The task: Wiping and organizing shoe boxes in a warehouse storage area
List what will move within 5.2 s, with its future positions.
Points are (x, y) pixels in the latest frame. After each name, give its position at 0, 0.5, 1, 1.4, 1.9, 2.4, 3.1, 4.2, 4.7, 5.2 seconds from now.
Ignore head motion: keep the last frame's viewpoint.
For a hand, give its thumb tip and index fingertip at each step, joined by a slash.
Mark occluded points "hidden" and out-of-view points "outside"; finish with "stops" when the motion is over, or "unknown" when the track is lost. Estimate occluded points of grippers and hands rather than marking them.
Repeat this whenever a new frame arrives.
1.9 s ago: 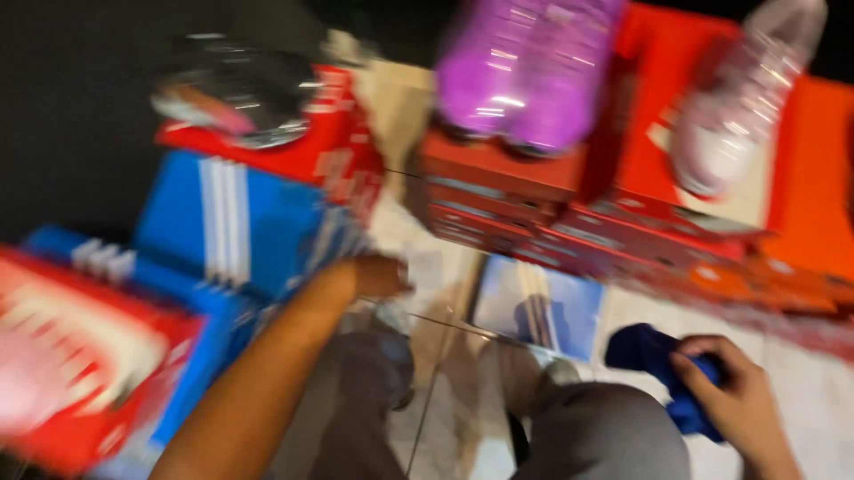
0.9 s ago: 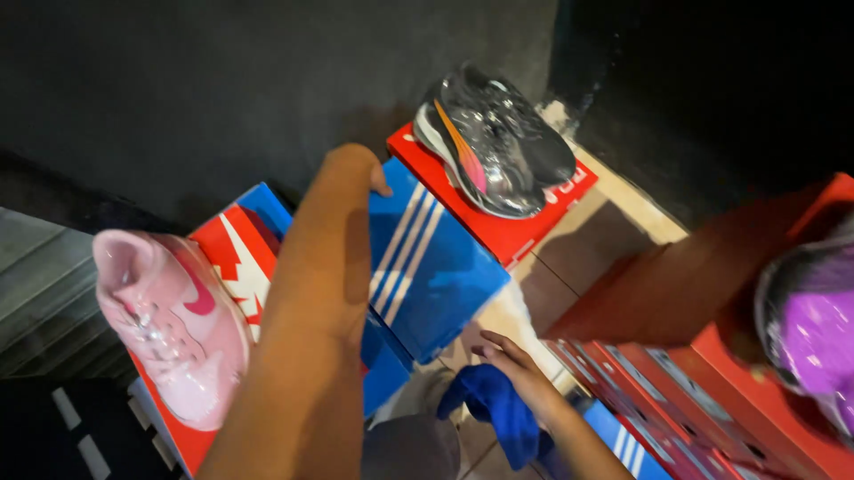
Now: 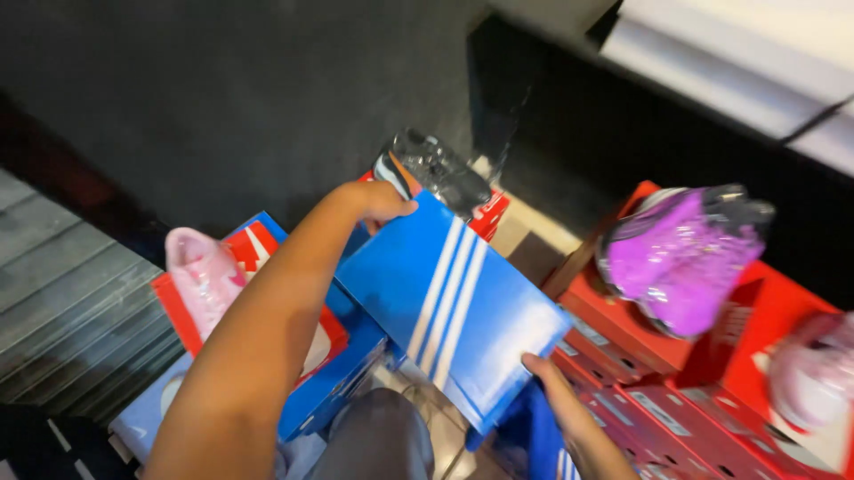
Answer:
blue Adidas shoe box: (451, 304) outside outside outside outside outside outside outside outside outside
dark blue cloth: (531, 429) outside outside outside outside outside outside outside outside outside
left hand: (414, 208)/(400, 218) outside outside outside outside outside/(369, 478) outside outside outside outside
right hand: (534, 358)/(521, 357) outside outside outside outside outside outside outside outside outside

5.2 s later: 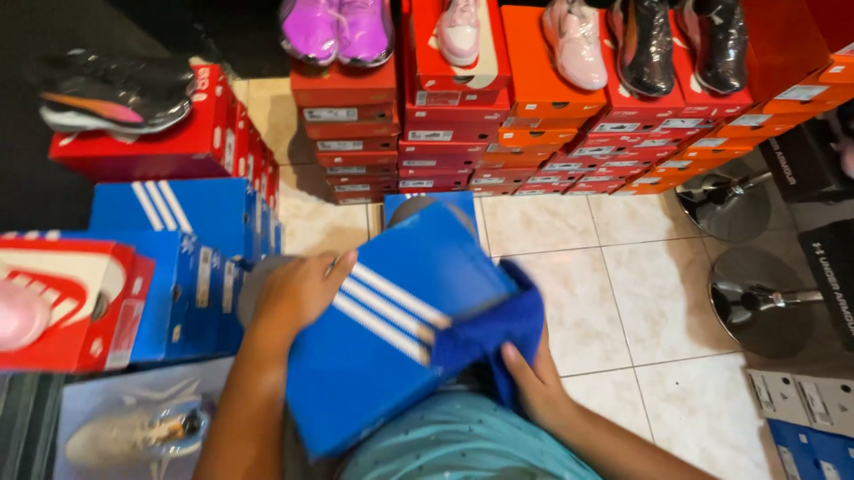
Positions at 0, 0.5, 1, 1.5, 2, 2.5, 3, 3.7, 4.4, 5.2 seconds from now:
blue Adidas shoe box: (394, 320) (388, 265) (384, 260) (398, 254) (462, 270) (416, 293) (427, 272) (420, 285) (346, 279) (289, 290)
dark blue cloth: (496, 331) (361, 325) (443, 297) (448, 292) (504, 249) (513, 272) (515, 226) (562, 314) (399, 342) (340, 307)
left hand: (349, 255)/(336, 269) (327, 234)/(316, 254) (344, 226)/(322, 243) (358, 240)/(333, 259) (375, 251)/(358, 251) (365, 243)/(343, 220) (327, 301)/(321, 245) (335, 321)/(317, 286) (264, 367)/(263, 334) (228, 400)/(261, 370)
right hand: (507, 349)/(525, 299) (367, 410)/(337, 398) (426, 342)/(453, 277) (443, 333)/(466, 262) (527, 263)/(525, 213) (526, 272)/(518, 246) (543, 249)/(543, 209) (578, 315)/(571, 293) (374, 394)/(370, 401) (300, 396)/(279, 380)

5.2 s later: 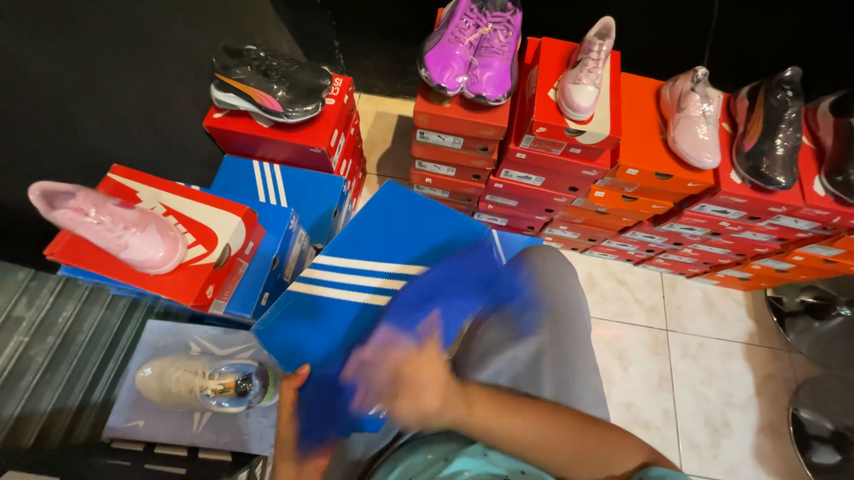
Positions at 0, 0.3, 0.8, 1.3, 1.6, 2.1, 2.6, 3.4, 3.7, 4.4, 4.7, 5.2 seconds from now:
blue Adidas shoe box: (374, 287) (351, 303) (355, 292) (369, 290) (433, 330) (428, 344) (362, 356) (386, 342) (378, 331) (413, 188) (446, 192) (467, 227)
dark blue cloth: (427, 313) (432, 253) (437, 293) (464, 280) (393, 312) (372, 309) (443, 317) (485, 282) (467, 254) (492, 331) (518, 318) (553, 305)
left hand: (300, 371)/(330, 353) (283, 389)/(299, 365) (295, 381)/(310, 359) (332, 372)/(288, 337) (389, 378)/(318, 337) (365, 390)/(298, 349) (307, 426)/(276, 368) (316, 337)/(287, 281) (341, 285)/(325, 280) (370, 243)/(383, 230) (421, 265)/(397, 239) (388, 241)/(378, 223)
right hand: (372, 385)/(359, 364) (416, 304)/(407, 270) (412, 350)/(409, 329) (463, 284)/(473, 276) (398, 371)/(368, 355) (367, 375)/(337, 332) (430, 387)/(409, 340) (489, 314)/(472, 289) (471, 244)/(464, 257) (528, 303)/(515, 266) (527, 277)/(531, 243) (543, 259)/(542, 246)

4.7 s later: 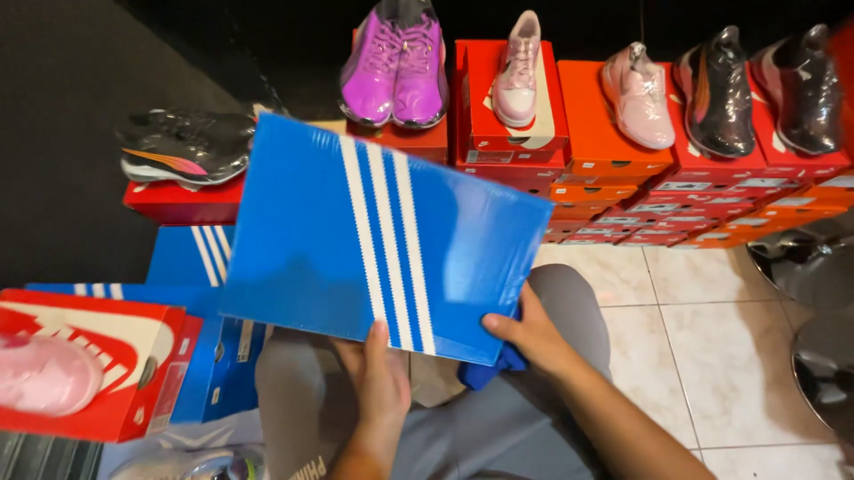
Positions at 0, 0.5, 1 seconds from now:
blue Adidas shoe box: (387, 243) (426, 262) (467, 274)
dark blue cloth: (491, 365) (528, 334) (547, 340)
left hand: (371, 333)/(344, 303) (343, 295)/(332, 272) (416, 288)/(422, 288)
right hand: (491, 322)/(493, 273) (509, 287)/(508, 266) (519, 300)/(521, 304)

